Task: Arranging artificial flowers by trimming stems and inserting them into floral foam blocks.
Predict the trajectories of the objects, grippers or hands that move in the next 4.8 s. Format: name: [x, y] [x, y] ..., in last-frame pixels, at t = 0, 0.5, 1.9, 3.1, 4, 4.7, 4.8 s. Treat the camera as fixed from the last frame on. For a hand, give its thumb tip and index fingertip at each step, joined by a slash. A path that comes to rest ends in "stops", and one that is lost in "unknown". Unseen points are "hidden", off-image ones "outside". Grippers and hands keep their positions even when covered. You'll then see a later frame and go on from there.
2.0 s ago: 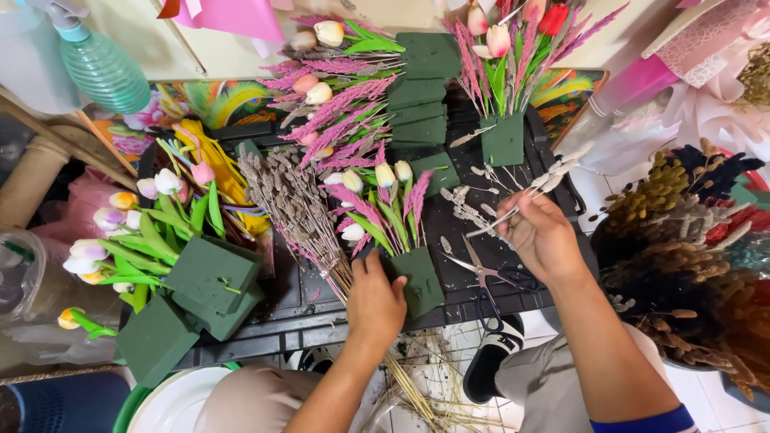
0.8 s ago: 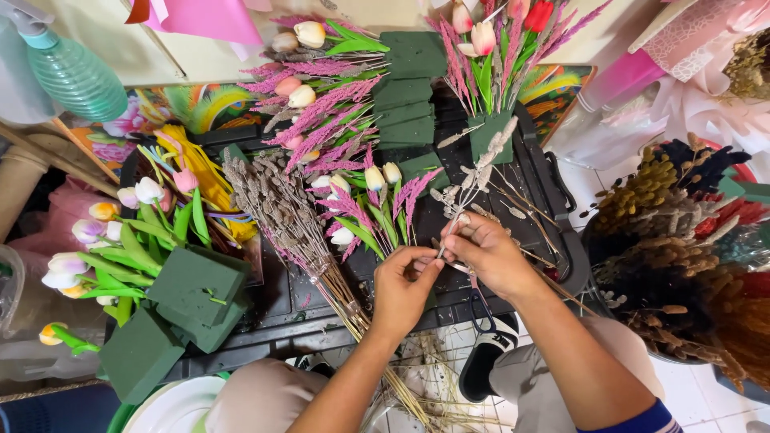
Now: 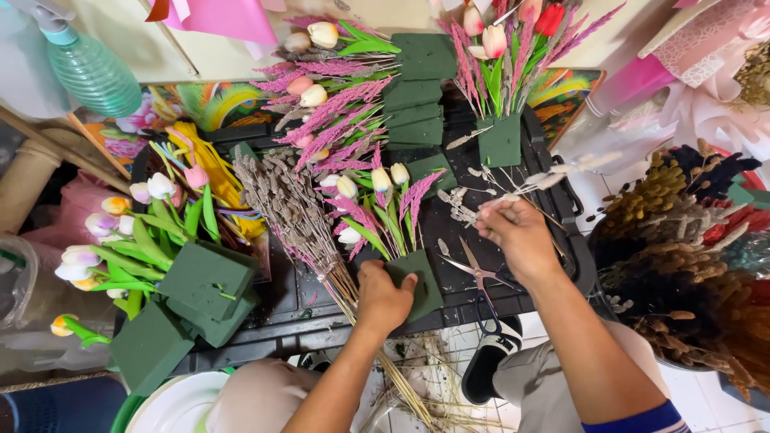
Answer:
foam block with cream tulips and pink spikes: [396, 241] [437, 260] [438, 261] [442, 261] [440, 262] stops
dried bunny-tail grass sprig: [541, 182] [531, 187] [492, 189] stops
left hand: [414, 279]/[382, 266] [417, 289]/[412, 266] [428, 296]/[420, 286] [427, 297]/[420, 282] [428, 297]/[422, 281] [426, 295]/[416, 276] [426, 295]/[415, 274]
right hand: [485, 212]/[486, 209] [474, 228]/[477, 222] [475, 265]/[465, 246] [462, 264]/[445, 252] [459, 272]/[468, 263] [479, 254]/[461, 240] [473, 257]/[452, 243]

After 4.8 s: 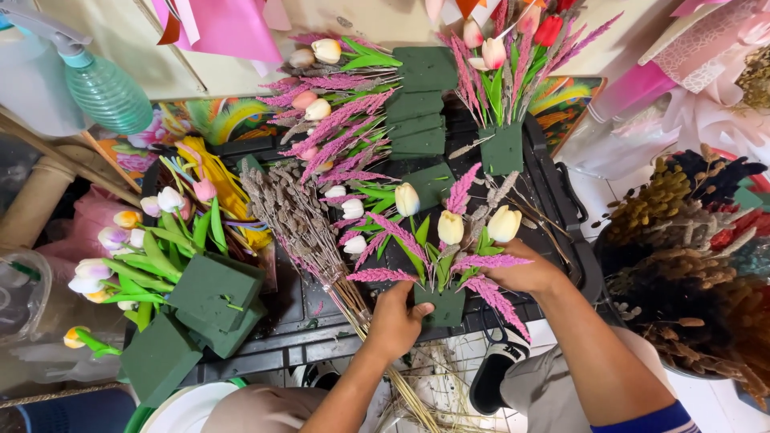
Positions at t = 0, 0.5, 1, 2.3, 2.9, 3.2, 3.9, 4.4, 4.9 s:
dried bunny-tail grass sprig: [494, 201] [497, 188] [509, 187] [507, 198] [503, 196] [498, 199] [486, 202] [498, 196] [468, 201]
left hand: [432, 304]/[420, 283] [435, 300]/[416, 277] [431, 303]/[419, 280] [434, 305]/[422, 285] [434, 304]/[427, 290] [435, 303]/[428, 292] [434, 304]/[428, 292] [434, 306]/[422, 286] [428, 303]/[420, 304]
right hand: [477, 265]/[457, 252] [463, 245]/[448, 249] [470, 254]/[462, 247] [486, 270]/[483, 242] [488, 266]/[479, 268] [490, 274]/[479, 271] [481, 269]/[481, 267] [484, 263]/[470, 262] [465, 263]/[471, 264]

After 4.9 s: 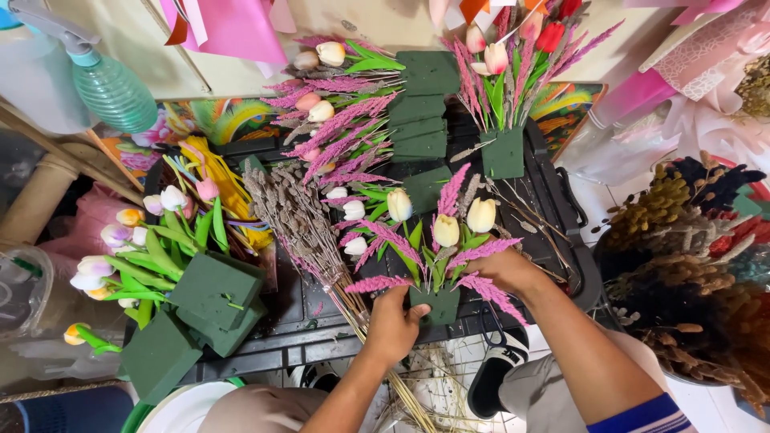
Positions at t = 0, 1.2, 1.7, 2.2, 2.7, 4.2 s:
foam block with cream tulips and pink spikes: [436, 267] [433, 266] [431, 264] [432, 265] [430, 264] [423, 255]
dried bunny-tail grass sprig: [468, 204] [462, 206] [460, 205] [461, 210] [459, 206] [454, 192]
left hand: [428, 305]/[419, 306] [425, 307]/[415, 295] [425, 305]/[418, 301] [420, 304]/[408, 284] [420, 303]/[411, 295] [415, 295]/[406, 280]
right hand: [465, 266]/[470, 267] [468, 267]/[468, 269] [468, 266]/[457, 262] [461, 271]/[467, 272] [458, 269]/[463, 270] [458, 257]/[447, 254]

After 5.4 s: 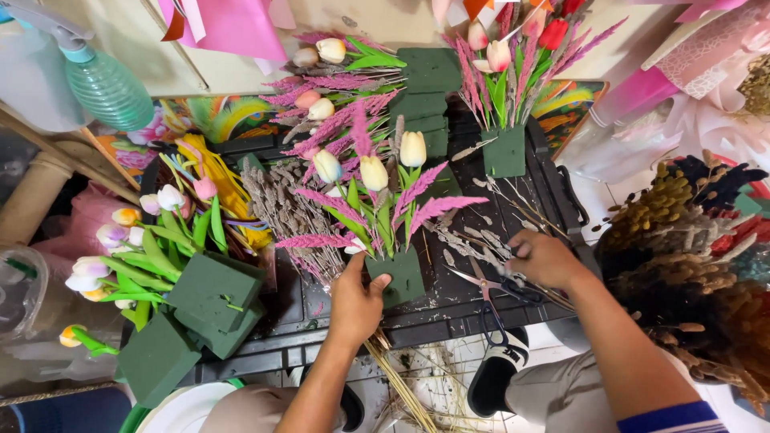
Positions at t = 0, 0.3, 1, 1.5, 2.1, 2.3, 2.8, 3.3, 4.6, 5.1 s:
foam block with cream tulips and pink spikes: [383, 226] [385, 229] [445, 263] [436, 255] [427, 270] [425, 271] [435, 267] stops
dried bunny-tail grass sprig: hidden hidden hidden hidden hidden [285, 225] [298, 212] [380, 202] [409, 207] [364, 210]
small bunch of loose dried grass stems: [505, 259] [502, 267] [536, 246] stops
black-handled scissors: [485, 286] [485, 286] [485, 286] [485, 286] [485, 286] [485, 286] [473, 288] [501, 295] [501, 295] hidden
left hand: [383, 277]/[369, 257] [382, 275]/[367, 253] [432, 314]/[433, 292] [433, 302]/[424, 281] [315, 274]/[306, 264] [310, 272]/[300, 263] [330, 276]/[322, 269] [399, 281]/[388, 276] [418, 285]/[412, 274] [382, 273]/[380, 259]
right hand: [507, 268]/[512, 248] [509, 279]/[514, 253] [554, 253]/[542, 243] [498, 271]/[488, 257] [452, 296]/[446, 288] [451, 296]/[446, 288] [466, 290]/[475, 298] [415, 275]/[411, 274] [418, 272]/[415, 270] [456, 305]/[464, 302]

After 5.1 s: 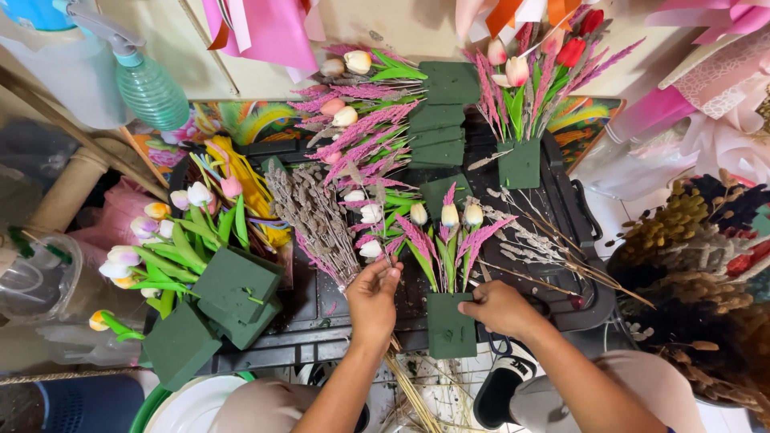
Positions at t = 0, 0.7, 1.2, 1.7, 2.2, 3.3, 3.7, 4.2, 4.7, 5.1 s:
dried bunny-tail grass sprig: [381, 210] [304, 210] [378, 208] [399, 209] [407, 207] [410, 207] [416, 210] [416, 214] [421, 219] [426, 219]
left hand: [396, 271]/[394, 258] [356, 258]/[353, 247] [410, 277]/[412, 274] [410, 288]/[413, 282] [415, 284]/[421, 283] [421, 277]/[427, 280] [419, 280]/[423, 285] [416, 283]/[423, 283] [418, 282]/[423, 283] [422, 282]/[429, 286]
right hand: [466, 308]/[475, 306] [465, 305]/[465, 295] [447, 309]/[450, 294] [465, 311]/[464, 303] [461, 313]/[464, 306] [461, 318]/[467, 318] [457, 314]/[469, 324] [461, 317]/[463, 311] [464, 325]/[465, 313] [463, 324]/[464, 311]

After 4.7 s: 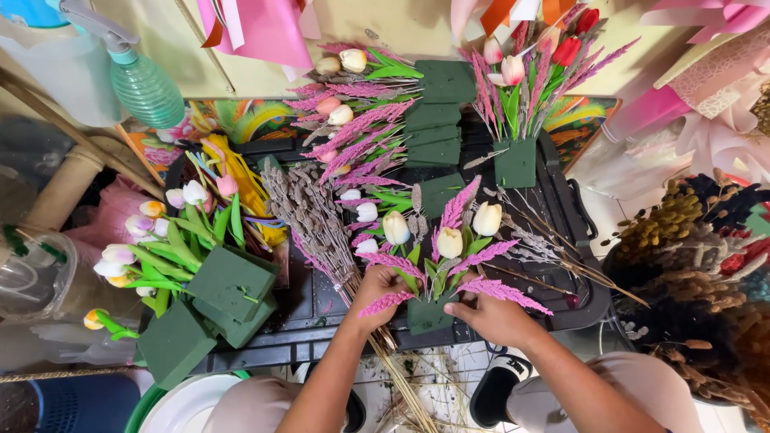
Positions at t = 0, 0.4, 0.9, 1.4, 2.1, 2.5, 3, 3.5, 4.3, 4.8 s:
foam block with cream tulips and pink spikes: [436, 273] [435, 274] [433, 270] [432, 274] [434, 272] [435, 273] [431, 262] [430, 263] [430, 265] [438, 244]
dried bunny-tail grass sprig: [417, 218] [423, 218] [417, 214] [410, 220] [414, 217] [417, 218] [407, 201] [405, 203] [403, 209] [425, 180]
left hand: [414, 281]/[419, 282] [418, 281]/[424, 285] [418, 279]/[420, 280] [417, 285]/[416, 287] [413, 286]/[413, 283] [410, 286]/[415, 289] [407, 281]/[414, 277] [412, 281]/[411, 281] [407, 288]/[403, 288] [403, 269]/[418, 265]
right hand: [460, 324]/[461, 312] [459, 323]/[460, 310] [452, 314]/[454, 302] [457, 319]/[459, 307] [443, 305]/[457, 318] [443, 305]/[454, 317] [443, 299]/[451, 292] [444, 296]/[450, 296] [443, 294]/[451, 301] [448, 281]/[458, 268]

